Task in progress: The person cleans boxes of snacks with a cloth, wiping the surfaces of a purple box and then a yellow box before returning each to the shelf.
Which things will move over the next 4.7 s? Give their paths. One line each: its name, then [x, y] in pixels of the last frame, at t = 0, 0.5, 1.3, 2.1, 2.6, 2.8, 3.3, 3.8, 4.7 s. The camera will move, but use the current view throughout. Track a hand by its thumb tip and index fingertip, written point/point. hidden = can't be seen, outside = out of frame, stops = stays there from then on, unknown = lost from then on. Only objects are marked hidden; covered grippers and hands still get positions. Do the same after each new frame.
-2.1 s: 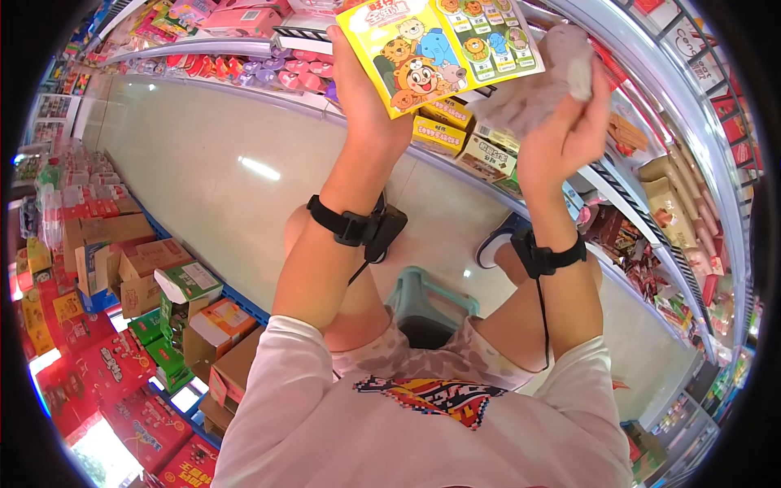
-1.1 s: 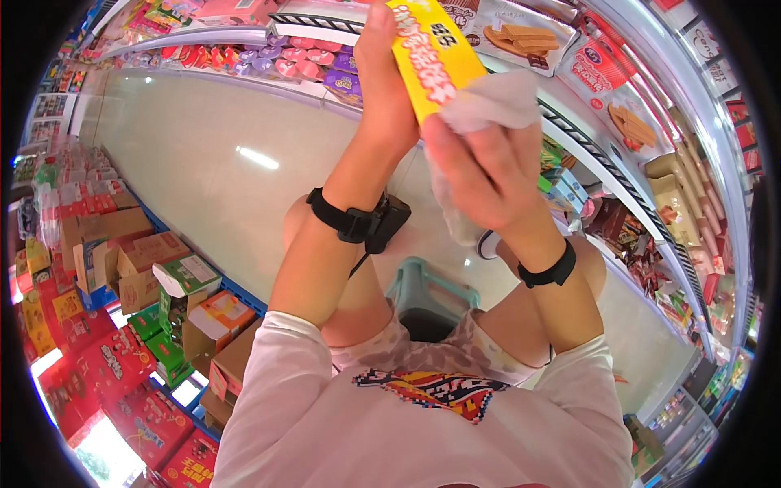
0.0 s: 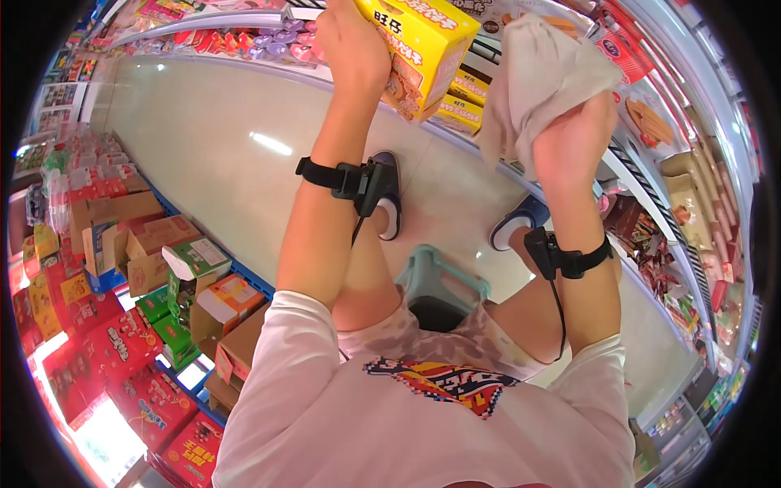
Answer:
yellow cartoon-animal biscuit box: [417, 51] [444, 130] [372, 86] [345, 77] [418, 88] [433, 91] [456, 89] [475, 94] [464, 107]
light grey cloth: [537, 83] [486, 97] [499, 81] [442, 147] [453, 149] [463, 143] [468, 147] [476, 145] [468, 147]
left hand: outside [476, 36]/[464, 48] [345, 30]/[428, 35] [296, 26]/[355, 17] [403, 57]/[409, 66] [401, 60]/[417, 64] [443, 60]/[461, 60] [459, 67]/[467, 67] [456, 93]/[446, 100]
right hand: [591, 72]/[563, 47] [484, 85]/[489, 21] [526, 56]/[491, 38] [448, 107]/[420, 113] [462, 105]/[443, 108] [479, 105]/[461, 107] [491, 110]/[471, 109] [495, 111]/[487, 96] [470, 111]/[469, 103]

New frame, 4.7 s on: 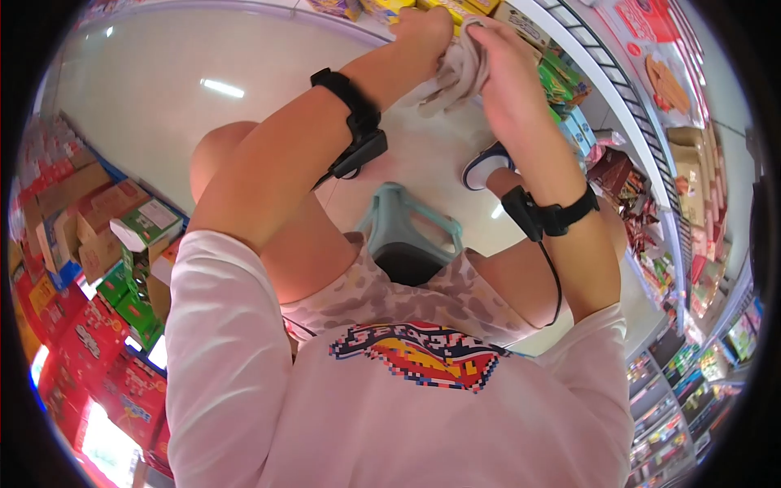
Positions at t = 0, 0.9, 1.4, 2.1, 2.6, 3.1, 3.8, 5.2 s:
left hand: [447, 9]/[430, 18] [510, 49]/[506, 63] [558, 19]/[557, 24] [639, 93]/[646, 99] [604, 57]/[611, 60] [603, 48]/[610, 48] [582, 21]/[592, 25] [565, 6]/[573, 11]
right hand: [472, 25]/[467, 18] outside outside [494, 72]/[500, 58] outside outside outside outside

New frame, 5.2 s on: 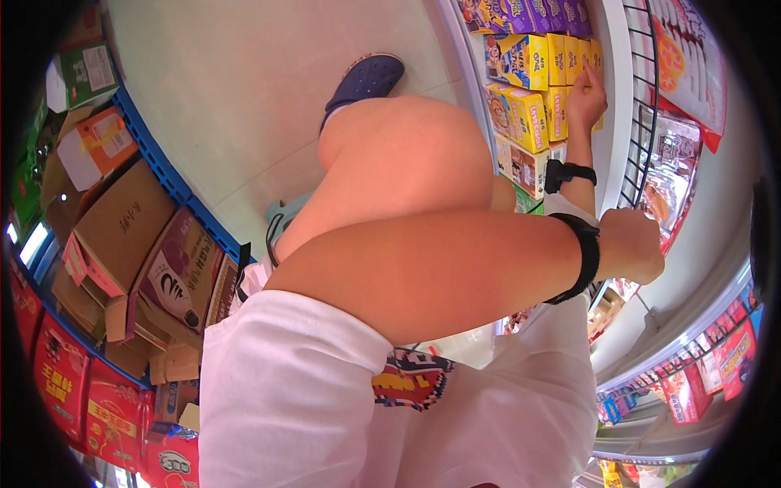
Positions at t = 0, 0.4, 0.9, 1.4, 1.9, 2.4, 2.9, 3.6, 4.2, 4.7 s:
light grey cloth: hidden [564, 206] [564, 210] [565, 207] [570, 220] [574, 214] [573, 209] [611, 230] [661, 263] [652, 279]
yellow and blue NBA wafer box: [596, 56] [596, 56] [596, 59] [595, 55] [596, 60] [597, 60] [605, 68] [578, 118] [544, 377] [566, 284]
left hand: [641, 261]/[637, 251] [640, 256]/[635, 245] [637, 264]/[633, 251] [643, 253]/[637, 242] [647, 260]/[638, 254] [648, 251]/[641, 247] [646, 258]/[641, 248] [646, 289]/[653, 279] [696, 304]/[709, 231] [598, 304]/[652, 244]
right hand: [582, 73]/[588, 59] [584, 69]/[591, 66] [586, 70]/[594, 65] [595, 73]/[599, 68] [591, 72]/[596, 64] [601, 90]/[606, 87] [607, 90]/[614, 92] [559, 167]/[578, 156] [567, 391]/[601, 382] [646, 298]/[661, 284]

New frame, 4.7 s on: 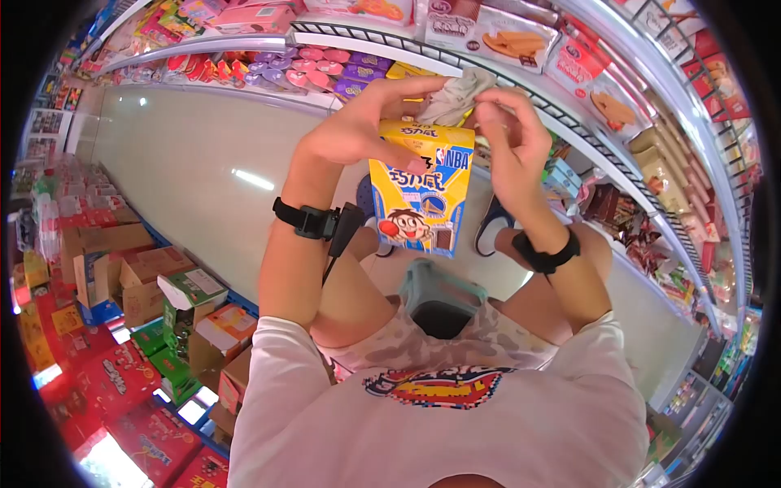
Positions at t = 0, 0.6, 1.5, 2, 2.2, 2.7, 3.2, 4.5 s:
light grey cloth: [454, 98] [523, 63] [518, 100] [485, 95] [524, 92] [514, 90] [492, 93] [494, 88]
yellow and blue NBA wafer box: [422, 185] [483, 128] [482, 97] [479, 81] [496, 103] [482, 104] [466, 106] [459, 114]
left hand: [416, 169]/[445, 87] [489, 124]/[500, 42] [512, 108]/[492, 30] [487, 140]/[489, 36] [493, 156]/[511, 54] [487, 147]/[504, 53] [472, 65]/[489, 35] [435, 32]/[483, 40]
right hand: [471, 107]/[474, 82] [544, 71]/[548, 51] [510, 95]/[520, 72] [499, 104]/[488, 91] [524, 73]/[516, 53] [516, 77]/[516, 58] [484, 103]/[488, 87] [490, 97]/[490, 80]

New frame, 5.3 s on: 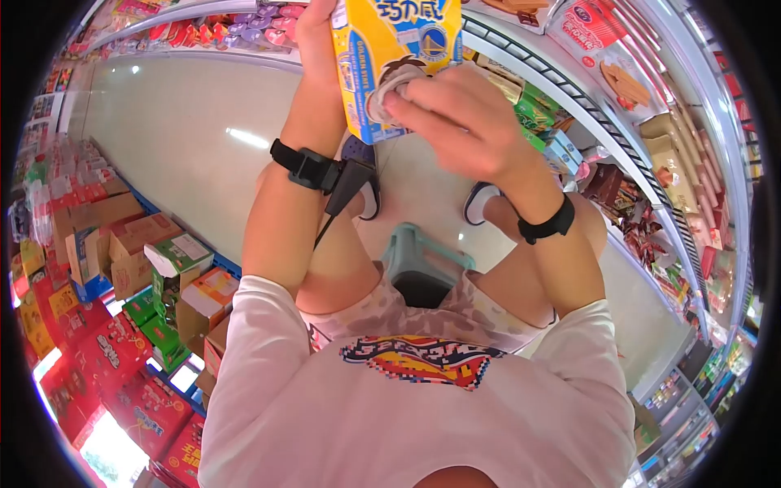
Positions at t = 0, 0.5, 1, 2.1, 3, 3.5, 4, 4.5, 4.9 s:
light grey cloth: [397, 91] [441, 72] [479, 65] [482, 2] [496, 12] [470, 63] [503, 34] [521, 2] [427, 47]
yellow and blue NBA wafer box: [393, 59] [396, 59] [416, 74] [424, 46] [418, 36] [393, 27] [407, 17] [408, 4] outside
left hand: outside outside outside outside [410, 4]/outside outside outside outside outside
right hand: [420, 112]/[400, 106] [440, 83]/[432, 58] [487, 32]/[484, 12] [489, 24]/outside [487, 50]/[491, 9] [469, 87]/[475, 47] [489, 62]/[515, 29] [501, 33]/[515, 5] [427, 75]/[423, 47]

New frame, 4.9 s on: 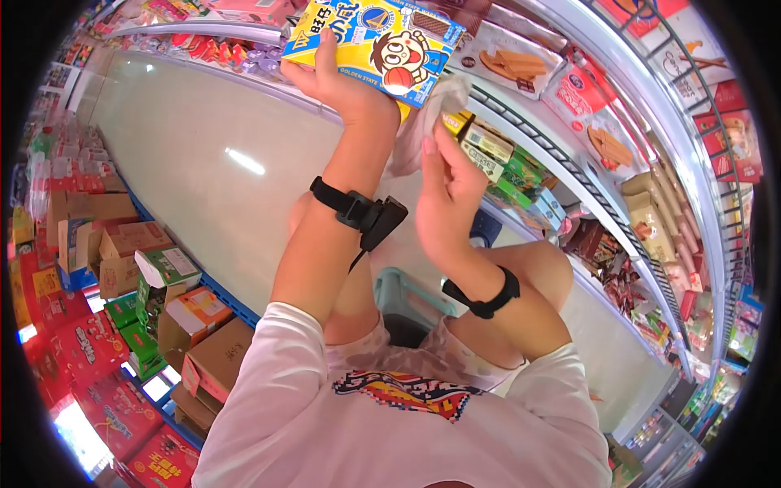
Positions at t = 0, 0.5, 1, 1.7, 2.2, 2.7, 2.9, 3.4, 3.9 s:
light grey cloth: [433, 116] [523, 103] [488, 75] [454, 133] [522, 110] [503, 104] [539, 118] [496, 147] [473, 113]
yellow and blue NBA wafer box: [372, 46] [436, 91] [442, 91] [345, 53] [447, 132] [429, 95] [482, 125] [464, 90] [394, 69]
left hand: [326, 34]/[312, 39] [412, 60]/[392, 12] [445, 70]/[411, 10] [297, 42]/[337, 29] [436, 106]/[455, 82] [449, 99]/[467, 46] [489, 146]/[498, 47] [414, 55]/[431, 22] [373, 45]/[375, 20]
right hand: [430, 143]/[430, 115] [547, 124]/[539, 103] [464, 131]/[481, 89] [387, 233]/[393, 133] [508, 125]/[480, 73] [448, 213]/[438, 110] [525, 157]/[514, 75] [524, 116]/[544, 78] [458, 123]/[470, 67]

